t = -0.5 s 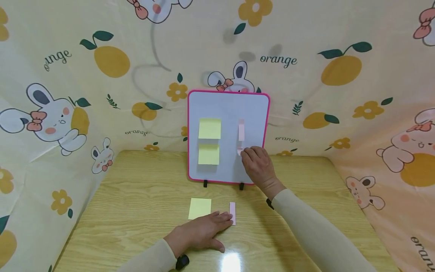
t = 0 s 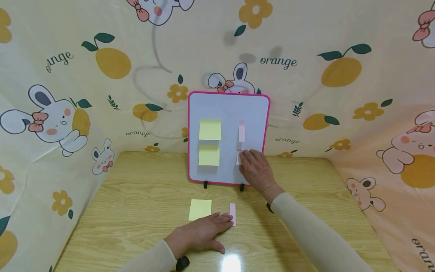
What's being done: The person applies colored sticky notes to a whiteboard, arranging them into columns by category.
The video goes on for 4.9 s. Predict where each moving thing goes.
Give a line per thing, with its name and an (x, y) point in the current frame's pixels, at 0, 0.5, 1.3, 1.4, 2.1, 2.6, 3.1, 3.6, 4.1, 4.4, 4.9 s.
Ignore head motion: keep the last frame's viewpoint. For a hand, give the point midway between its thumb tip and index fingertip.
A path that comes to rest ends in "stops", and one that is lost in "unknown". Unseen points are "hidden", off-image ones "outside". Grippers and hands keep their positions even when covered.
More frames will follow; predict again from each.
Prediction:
right hand: (245, 158) (244, 167) (244, 170) (244, 170) (244, 171) (243, 171) (242, 172) (242, 173) (242, 175) (243, 175) (246, 182)

